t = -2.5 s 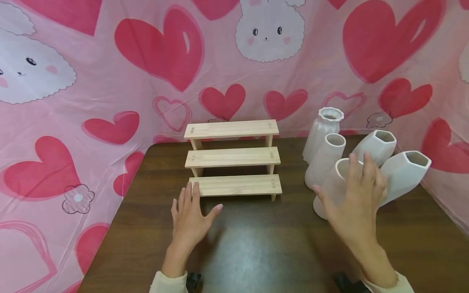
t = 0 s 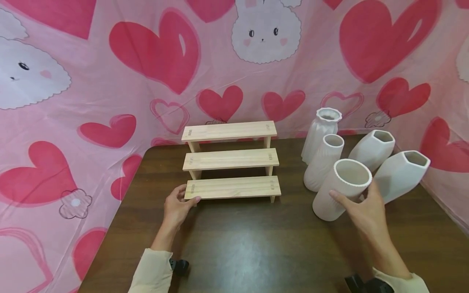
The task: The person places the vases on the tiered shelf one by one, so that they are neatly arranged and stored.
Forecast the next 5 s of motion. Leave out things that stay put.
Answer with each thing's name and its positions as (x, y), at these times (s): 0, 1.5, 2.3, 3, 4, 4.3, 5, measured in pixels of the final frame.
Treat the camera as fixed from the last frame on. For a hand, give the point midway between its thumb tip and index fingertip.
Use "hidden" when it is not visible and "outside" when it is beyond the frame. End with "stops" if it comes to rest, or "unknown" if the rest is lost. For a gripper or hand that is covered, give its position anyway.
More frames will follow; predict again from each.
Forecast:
white ribbed cylindrical vase: (341, 190) (340, 189) (329, 187) (317, 179) (289, 168) (278, 166) (250, 162)
right hand: (349, 181) (344, 183) (335, 179) (322, 170) (292, 158) (280, 156) (250, 152)

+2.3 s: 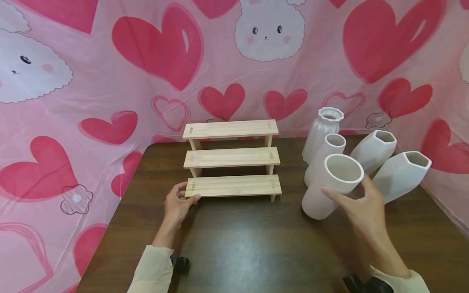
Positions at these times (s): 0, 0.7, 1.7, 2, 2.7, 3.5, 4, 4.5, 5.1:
white ribbed cylindrical vase: (331, 186) (320, 178) (293, 167) (281, 165) (254, 161) (227, 159) (214, 159) (208, 160) (203, 163)
right hand: (337, 179) (324, 170) (295, 157) (282, 155) (252, 151) (224, 146) (210, 146) (203, 147) (197, 152)

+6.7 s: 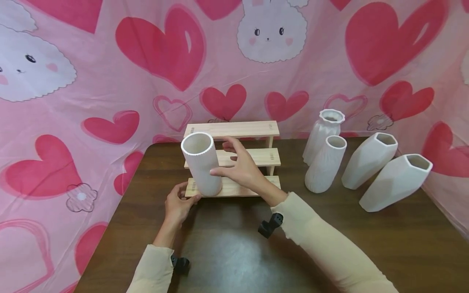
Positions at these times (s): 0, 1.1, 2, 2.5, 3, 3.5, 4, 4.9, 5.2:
right hand: (214, 154) (254, 160) (293, 164) (326, 169) (361, 172) (432, 164) (433, 172) (403, 172) (403, 173)

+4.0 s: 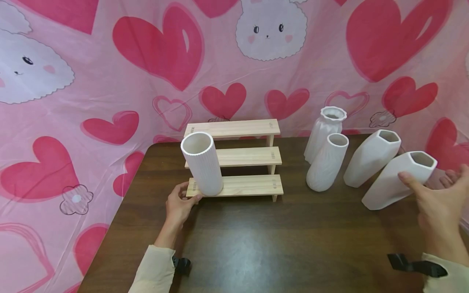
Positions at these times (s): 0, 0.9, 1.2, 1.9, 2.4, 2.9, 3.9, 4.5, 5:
white faceted pentagonal vase: (397, 181) (396, 180) (396, 180) (391, 179) (378, 179) (356, 177) (298, 159) (273, 157) (259, 157)
right hand: (437, 169) (406, 170) (406, 171) (403, 169) (391, 171) (367, 170) (303, 148) (276, 145) (260, 146)

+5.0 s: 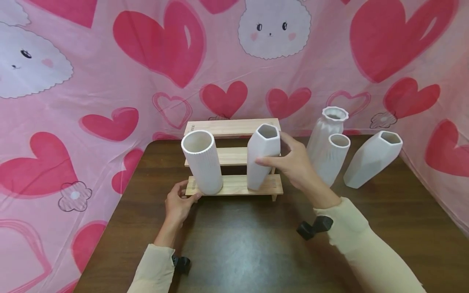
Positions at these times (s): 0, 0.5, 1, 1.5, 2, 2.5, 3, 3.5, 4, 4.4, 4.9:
white faceted pentagonal vase: (262, 157) (256, 160) stops
right hand: (262, 146) (255, 148) (249, 148) (250, 151) (266, 144) (287, 143) (320, 138) (386, 125) (421, 126) (394, 140) (379, 147)

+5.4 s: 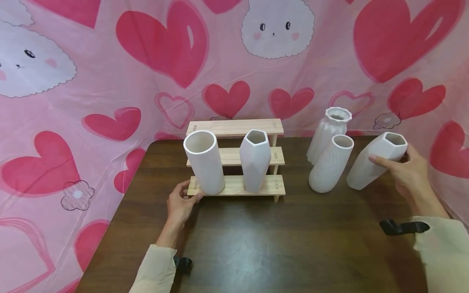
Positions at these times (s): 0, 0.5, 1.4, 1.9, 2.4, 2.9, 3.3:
white faceted pentagonal vase: (377, 160) (378, 164) (368, 181) (342, 173) (323, 151) (315, 119) (298, 102)
right hand: (385, 145) (385, 150) (376, 164) (356, 155) (343, 130) (333, 102) (312, 87)

